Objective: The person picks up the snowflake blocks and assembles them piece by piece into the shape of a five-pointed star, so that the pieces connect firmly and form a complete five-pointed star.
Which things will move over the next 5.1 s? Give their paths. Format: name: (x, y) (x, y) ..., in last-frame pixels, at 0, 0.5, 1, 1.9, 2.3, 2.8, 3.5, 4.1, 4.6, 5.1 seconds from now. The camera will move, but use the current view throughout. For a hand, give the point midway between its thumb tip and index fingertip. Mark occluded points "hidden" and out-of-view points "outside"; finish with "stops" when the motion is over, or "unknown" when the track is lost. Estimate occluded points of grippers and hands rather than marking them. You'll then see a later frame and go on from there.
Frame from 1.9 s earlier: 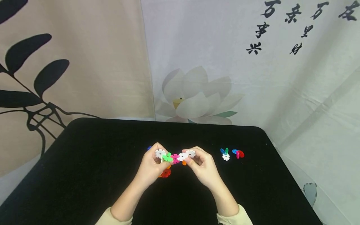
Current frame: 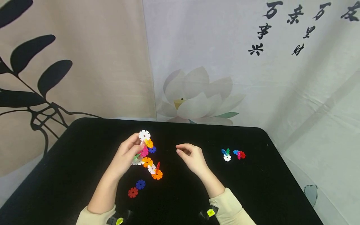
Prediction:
multicolored snowflake block star assembly: (145, 159) (131, 155) (128, 155) (141, 155) (153, 158) (166, 164) (170, 166) (173, 169) (172, 171) (160, 165)
white and orange snowflake block cluster: (146, 139) (128, 135) (126, 136) (137, 139) (149, 142) (162, 147) (167, 151) (169, 154) (167, 155) (154, 148)
dark blue snowflake block: (152, 149) (152, 149) (153, 150) (161, 144) (168, 146) (177, 153) (180, 156) (183, 158) (182, 158) (168, 153)
left hand: (142, 142) (125, 137) (122, 139) (135, 142) (147, 144) (160, 149) (167, 152) (169, 155) (170, 157) (159, 151)
right hand: (173, 149) (156, 149) (150, 148) (159, 143) (169, 146) (176, 155) (179, 158) (181, 160) (179, 161) (184, 153)

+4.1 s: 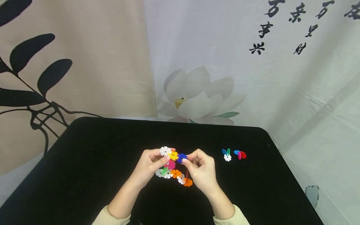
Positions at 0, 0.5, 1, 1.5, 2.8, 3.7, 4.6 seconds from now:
multicolored snowflake block star assembly: (173, 169) (172, 171) (160, 165) (155, 165) (125, 152) (134, 154) (161, 165)
white and orange snowflake block cluster: (169, 154) (167, 155) (154, 148) (151, 147) (116, 136) (127, 138) (154, 147)
dark blue snowflake block: (182, 159) (179, 159) (167, 154) (164, 154) (130, 140) (140, 142) (166, 154)
white, green and light blue snowflake block cluster: (227, 155) (227, 155) (227, 155) (227, 155) (224, 151) (221, 147) (188, 161)
left hand: (169, 155) (170, 157) (159, 150) (154, 149) (121, 137) (131, 139) (160, 151)
right hand: (180, 160) (179, 161) (184, 153) (196, 153) (211, 147) (217, 146) (189, 155)

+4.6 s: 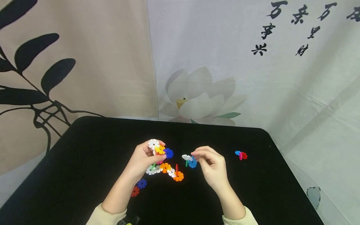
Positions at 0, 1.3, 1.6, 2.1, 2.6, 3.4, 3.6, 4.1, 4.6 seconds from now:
multicolored snowflake block star assembly: (163, 164) (149, 159) (163, 165) (173, 171) (175, 171) (173, 165) (172, 165) (174, 169) (171, 170)
white and orange snowflake block cluster: (156, 147) (143, 142) (158, 148) (169, 155) (171, 157) (162, 152) (160, 152) (163, 168) (157, 170)
dark blue snowflake block: (168, 154) (155, 148) (169, 154) (180, 162) (181, 162) (175, 154) (173, 152) (171, 161) (166, 161)
white, green and light blue snowflake block cluster: (190, 161) (184, 162) (196, 157) (194, 159) (194, 160) (185, 152) (183, 147) (175, 152) (167, 149)
left hand: (162, 151) (149, 145) (162, 151) (174, 158) (175, 159) (169, 153) (167, 151) stops
right hand: (191, 155) (179, 163) (188, 157) (189, 159) (187, 160) (182, 160) (178, 164) (182, 162) (180, 162)

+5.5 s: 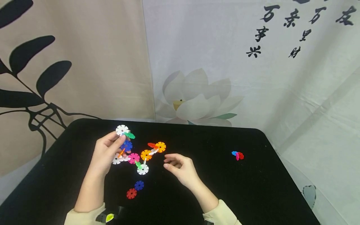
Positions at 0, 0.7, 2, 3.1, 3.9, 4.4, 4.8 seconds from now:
multicolored snowflake block star assembly: (136, 157) (110, 153) (154, 162) (173, 174) (176, 173) stops
white and orange snowflake block cluster: (120, 157) (93, 156) (140, 162) (162, 174) (165, 173) stops
dark blue snowflake block: (127, 146) (98, 144) (148, 152) (170, 165) stops
white, green and light blue snowflake block cluster: (124, 133) (92, 131) (147, 139) (170, 152) (171, 153) stops
dark blue snowflake block: (139, 186) (139, 186) (180, 156) (184, 159) stops
left hand: (124, 138) (94, 133) (144, 142) (168, 155) stops
right hand: (161, 161) (136, 183) (178, 155) (183, 159) stops

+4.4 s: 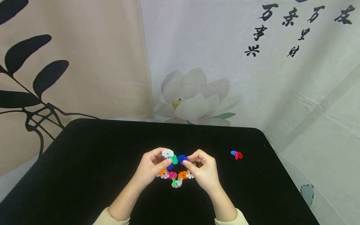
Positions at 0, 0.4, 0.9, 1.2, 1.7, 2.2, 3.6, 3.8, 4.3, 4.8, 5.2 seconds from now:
white and orange snowflake block cluster: (162, 174) (162, 173) (167, 174) (169, 174) (170, 174) (168, 176) (162, 176) stops
pink, red and light blue snowflake block cluster: (237, 154) (237, 154) (237, 154) (237, 154) (237, 154) (237, 154) (237, 155) (236, 155) (238, 155) (227, 149) (209, 152)
right hand: (183, 161) (181, 162) (182, 162) (182, 162) (183, 162) (182, 162) (233, 149) (231, 152) (233, 154) (223, 148) (207, 150)

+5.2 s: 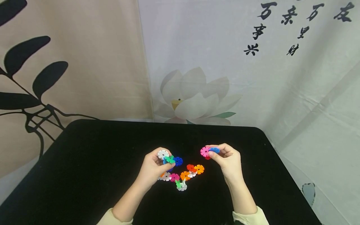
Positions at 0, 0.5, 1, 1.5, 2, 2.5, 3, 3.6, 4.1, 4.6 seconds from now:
pink, red and light blue snowflake block cluster: (209, 152) (191, 161) (189, 163) (188, 163) (188, 164) (188, 163) (188, 163) (187, 163) (187, 164) (186, 166)
right hand: (207, 150) (190, 158) (187, 159) (187, 161) (187, 162) (186, 161) (186, 160) (183, 159) (182, 161) (182, 163)

